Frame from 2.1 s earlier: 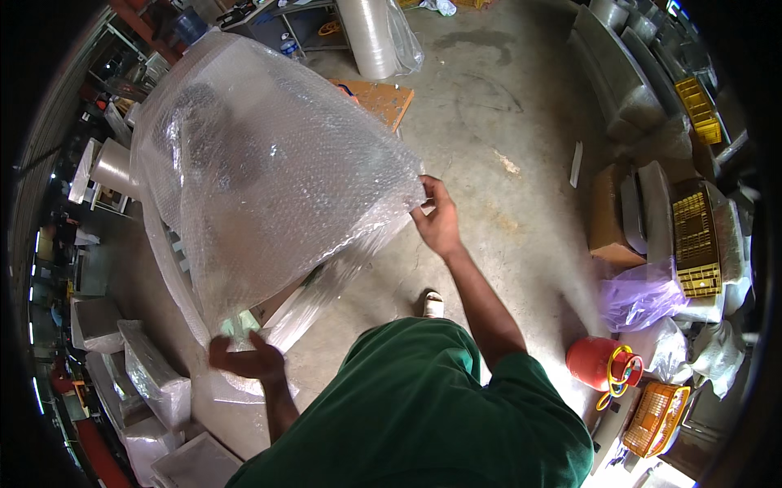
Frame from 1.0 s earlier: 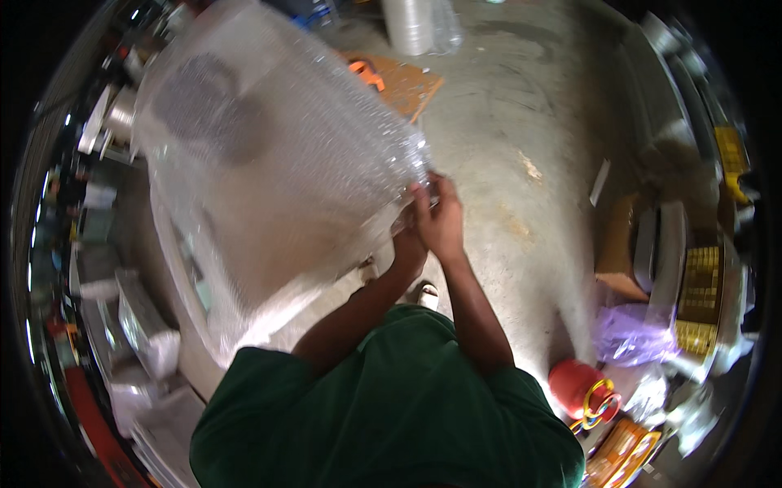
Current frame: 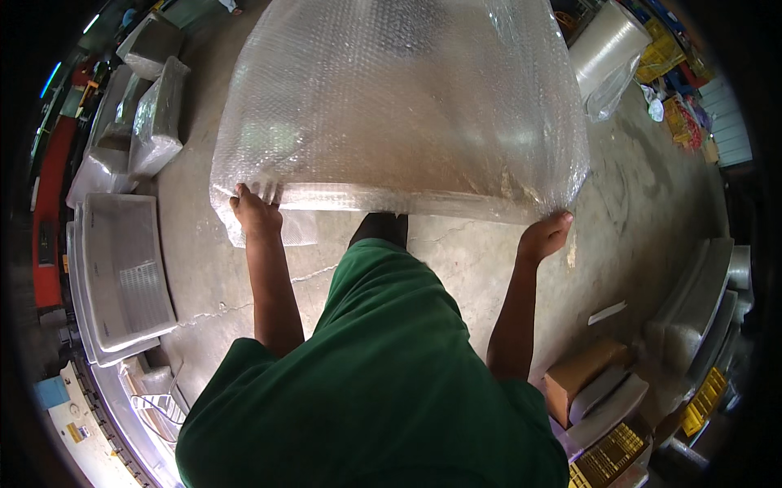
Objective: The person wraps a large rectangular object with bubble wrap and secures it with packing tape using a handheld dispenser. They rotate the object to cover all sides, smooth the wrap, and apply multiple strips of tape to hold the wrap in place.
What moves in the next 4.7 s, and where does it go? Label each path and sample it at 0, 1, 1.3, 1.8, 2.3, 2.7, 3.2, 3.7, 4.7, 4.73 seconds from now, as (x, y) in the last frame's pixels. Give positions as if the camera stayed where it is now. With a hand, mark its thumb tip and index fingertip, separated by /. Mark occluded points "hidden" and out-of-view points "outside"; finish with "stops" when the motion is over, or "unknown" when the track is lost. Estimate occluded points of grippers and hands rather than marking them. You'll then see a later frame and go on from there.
clear bubble wrap sheet: (397, 107) (444, 86) (461, 79) (473, 72) (455, 64) (413, 103) (408, 108) (413, 120) (426, 78) (431, 74)
left hand: (239, 183)/(244, 184) (389, 218)/(371, 177) (469, 216)/(504, 198) (506, 230)/(532, 222) (503, 235)/(522, 226) (508, 246)/(524, 237) (248, 175)/(262, 183) (242, 202)/(259, 206) (438, 283)/(445, 274) (463, 289)/(477, 277)
right hand: (567, 214)/(548, 217) (503, 210)/(510, 213) (566, 235)/(557, 196) (562, 251)/(550, 197) (527, 217)/(538, 201) (540, 204)/(546, 203) (553, 205)/(550, 206) (556, 211)/(553, 208) (516, 217)/(521, 206) (513, 218)/(517, 207)

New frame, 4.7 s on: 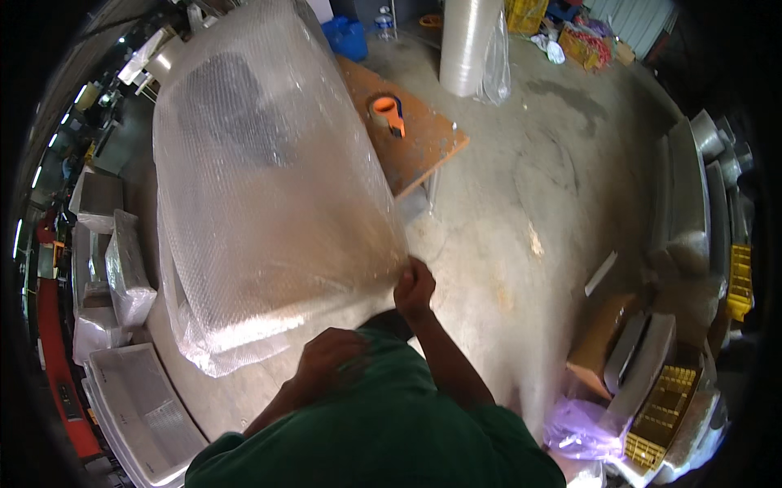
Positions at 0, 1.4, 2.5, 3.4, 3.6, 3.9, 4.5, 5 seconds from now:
clear bubble wrap sheet: (271, 185) (297, 91) (322, 114) (356, 134) (358, 139) (332, 129) (383, 165) (293, 210)
orange and blue tape dispenser: (387, 113) (391, 122) (407, 240) (406, 291) (389, 299) (379, 300) (385, 293) (396, 304)
left hand: (366, 360)/(369, 347) (399, 305)/(394, 302) (404, 280)/(409, 267) (389, 291)/(397, 278) (394, 268)/(402, 242) (377, 219)/(374, 196) (443, 250)/(441, 234) (370, 290)/(404, 275)
right hand: (403, 269)/(406, 256) (398, 131)/(391, 118) (395, 317)/(409, 329) (362, 328)/(378, 316) (356, 329)/(368, 311) (359, 326)/(366, 309) (359, 316)/(374, 300) (388, 296)/(391, 286)

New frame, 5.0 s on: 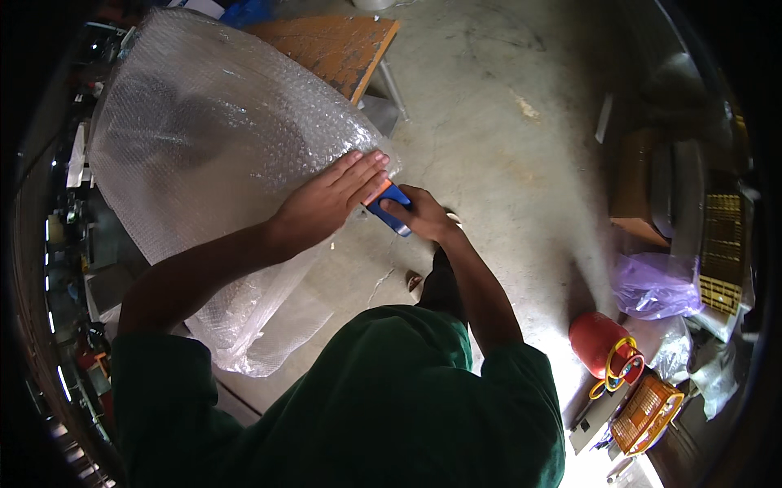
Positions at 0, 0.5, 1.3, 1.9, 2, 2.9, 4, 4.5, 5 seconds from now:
clear bubble wrap sheet: (226, 165) (212, 165) (224, 197) (220, 210) (224, 211) (213, 210) (219, 231) (220, 236) (222, 228)
orange and blue tape dispenser: (389, 205) (405, 202) (442, 281) (338, 242) (343, 242) (378, 234) (332, 273) (379, 281) (277, 312)
left hand: (354, 205)/(382, 171) (353, 195)/(374, 165) (330, 243)/(345, 232) (274, 275)/(285, 259) (277, 277)/(287, 263) (247, 306)/(249, 294) (269, 303)/(272, 297) (265, 305)/(268, 294) (263, 307)/(276, 302)
right hand: (382, 206)/(384, 197) (393, 201)/(415, 213) (439, 277)/(448, 292) (328, 235)/(348, 253) (335, 237)/(352, 253) (364, 227)/(384, 242) (321, 272)/(340, 280) (363, 285)/(388, 272) (268, 314)/(286, 315)

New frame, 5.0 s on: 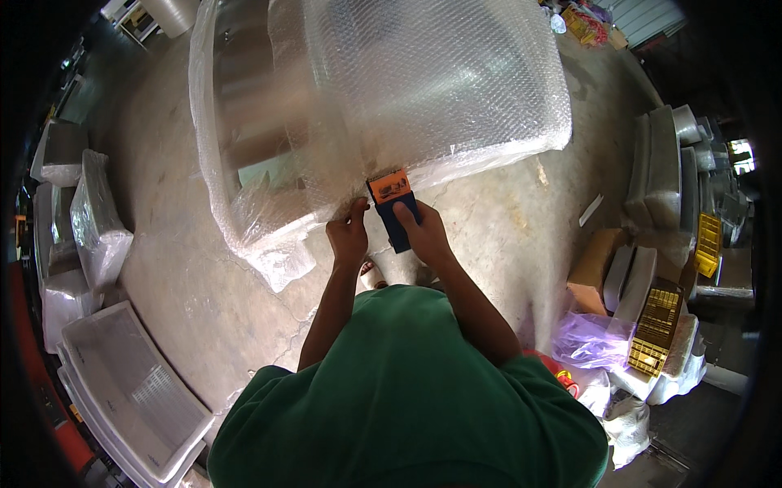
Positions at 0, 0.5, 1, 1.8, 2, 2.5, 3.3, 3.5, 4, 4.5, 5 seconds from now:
clear bubble wrap sheet: (367, 104) (370, 97) (377, 101) (349, 67) (353, 68) (358, 52) (344, 55) (346, 38) (458, 24) (354, 25) outside
orange and blue tape dispenser: (396, 209) (390, 220) (395, 252) (511, 274) (504, 283) (499, 296) (501, 295) (506, 291) (554, 250) (561, 115) (498, 40)
left hand: (360, 201)/(362, 206) (358, 199)/(358, 205) (384, 219)/(383, 220) (233, 292)/(234, 282) (163, 290)/(157, 286) (190, 242)/(219, 209) unknown
right hand: (397, 204)/(392, 218) (386, 217)/(390, 228) (393, 225)/(381, 241) (517, 254)/(508, 267) (513, 263)/(503, 277) (506, 270)/(491, 279) (512, 271)/(496, 281) (513, 257)/(496, 268) (554, 228)/(547, 246) (558, 109)/(557, 124) (506, 50)/(497, 41)

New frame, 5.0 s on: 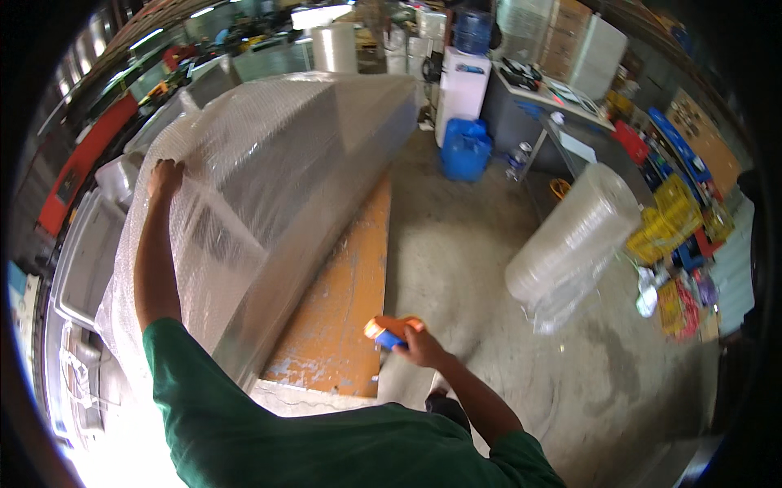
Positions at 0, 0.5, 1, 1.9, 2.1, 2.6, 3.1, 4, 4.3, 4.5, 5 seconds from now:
clear bubble wrap sheet: (250, 201) (268, 175) (277, 146) (265, 115) (269, 106) (289, 81) (263, 161) (256, 186) (251, 185) (263, 159) (263, 159)
orange and blue tape dispenser: (392, 332) (347, 318) (353, 280) (353, 280) (353, 280) (353, 280) (353, 280) (359, 316) (356, 322) (350, 274) (335, 135)
left hand: (183, 164)/(174, 166) (168, 182)/(156, 187) (174, 167)/(168, 170) (135, 138)/(128, 145) (143, 161)/(126, 135) (157, 193)/(157, 178) (166, 213)/(161, 195) (223, 155)/(205, 145) (230, 147)/(218, 149) (256, 124)/(248, 137) (308, 93)/(312, 105)
right hand: (395, 349)/(402, 331) (358, 331)/(351, 322) (339, 95)/(337, 87) (233, 71)/(228, 69) (259, 29)/(256, 22) (345, 40)/(342, 34) (321, 73)/(298, 63) (376, 324)/(359, 309) (367, 330)/(353, 316) (361, 277)/(347, 271) (345, 145)/(341, 142)

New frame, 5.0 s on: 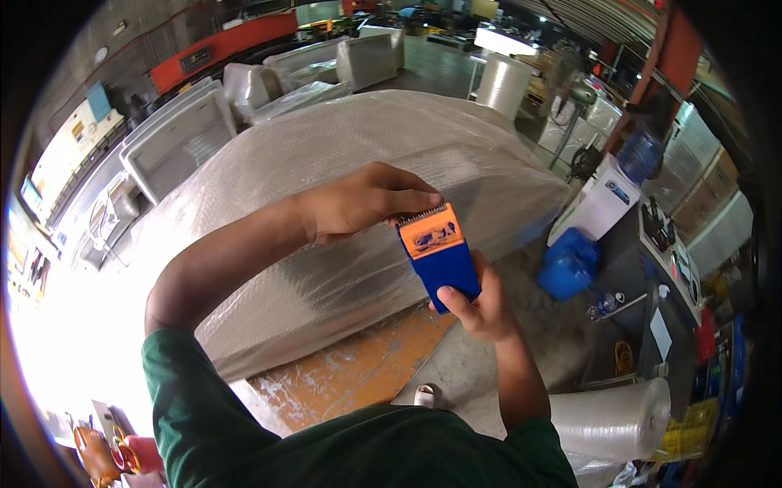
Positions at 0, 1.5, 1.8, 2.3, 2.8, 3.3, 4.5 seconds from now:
clear bubble wrap sheet: (348, 238) (348, 238) (327, 192) (344, 208) (332, 215) (318, 239) (345, 260)
orange and blue tape dispenser: (440, 256) (402, 219) (407, 215) (418, 230) (417, 219) (413, 224) (432, 285)
left hand: (434, 201)/(434, 206) (341, 97)/(333, 88) (381, 128)/(359, 107) (382, 148)/(362, 126) (372, 235)/(357, 197) (377, 209)/(368, 193) (375, 192)/(359, 167)
right hand: (440, 293)/(442, 270) (401, 201)/(404, 232) (407, 196)/(406, 227) (416, 208)/(415, 239) (421, 197)/(414, 224) (415, 196)/(409, 222) (441, 286)/(431, 301)

